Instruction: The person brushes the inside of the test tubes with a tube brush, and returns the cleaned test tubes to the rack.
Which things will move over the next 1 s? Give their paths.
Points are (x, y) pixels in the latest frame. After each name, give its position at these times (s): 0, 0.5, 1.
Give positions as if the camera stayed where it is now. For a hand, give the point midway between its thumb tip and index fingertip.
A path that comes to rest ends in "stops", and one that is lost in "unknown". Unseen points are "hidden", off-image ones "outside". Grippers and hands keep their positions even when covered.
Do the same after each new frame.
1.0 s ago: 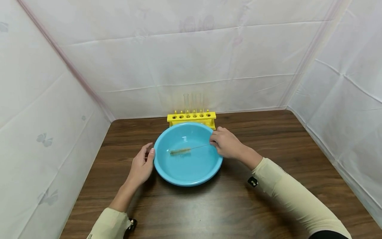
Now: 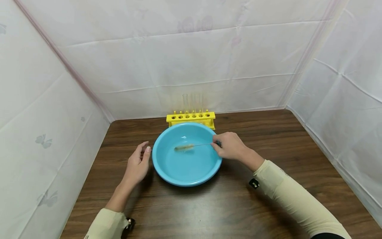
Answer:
left hand: (143, 144) (143, 135) (160, 114)

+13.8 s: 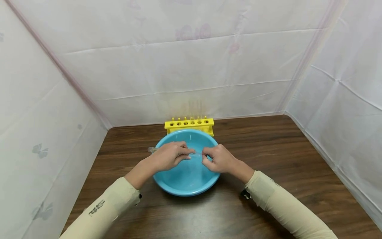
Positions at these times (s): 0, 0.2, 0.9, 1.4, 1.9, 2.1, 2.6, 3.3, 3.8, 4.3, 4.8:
wire test tube brush with tan bristles: (180, 153) (180, 153) (180, 154) (182, 154) (191, 154) (192, 154) (194, 155) (199, 154) (199, 153) (198, 149) (199, 148)
clear glass test tube: (175, 153) (174, 153) (173, 153) (171, 153) (164, 152) (164, 153) (163, 153) (163, 154) (161, 154) (160, 152) (161, 150)
left hand: (188, 157) (187, 157) (187, 157) (184, 157) (178, 155) (178, 155) (177, 155) (176, 155) (174, 154) (174, 152) (176, 150)
right hand: (200, 159) (200, 160) (201, 160) (203, 160) (212, 160) (213, 159) (217, 159) (221, 159) (220, 157) (217, 153) (218, 153)

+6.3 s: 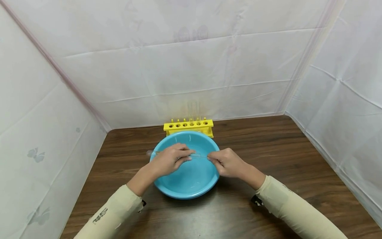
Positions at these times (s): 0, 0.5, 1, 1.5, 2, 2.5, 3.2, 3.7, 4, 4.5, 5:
wire test tube brush with tan bristles: (184, 155) (180, 155) (178, 156) (178, 155) (177, 156) (179, 156) (189, 155) (190, 155) stops
clear glass test tube: (173, 154) (173, 154) (173, 155) (173, 156) (172, 155) (172, 156) (159, 157) stops
left hand: (188, 157) (188, 156) (188, 157) (187, 156) (185, 157) (185, 159) (172, 158) stops
right hand: (205, 162) (200, 162) (197, 161) (197, 160) (197, 160) (199, 161) (209, 160) stops

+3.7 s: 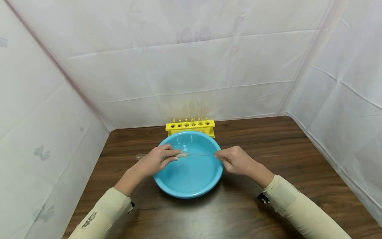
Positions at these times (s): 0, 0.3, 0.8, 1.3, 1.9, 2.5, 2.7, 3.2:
clear glass test tube: (162, 156) (161, 157) (162, 157) (161, 155) (160, 155) (159, 154) (170, 156) (174, 157)
left hand: (174, 157) (174, 157) (175, 157) (175, 156) (176, 155) (176, 155) (184, 159) (189, 159)

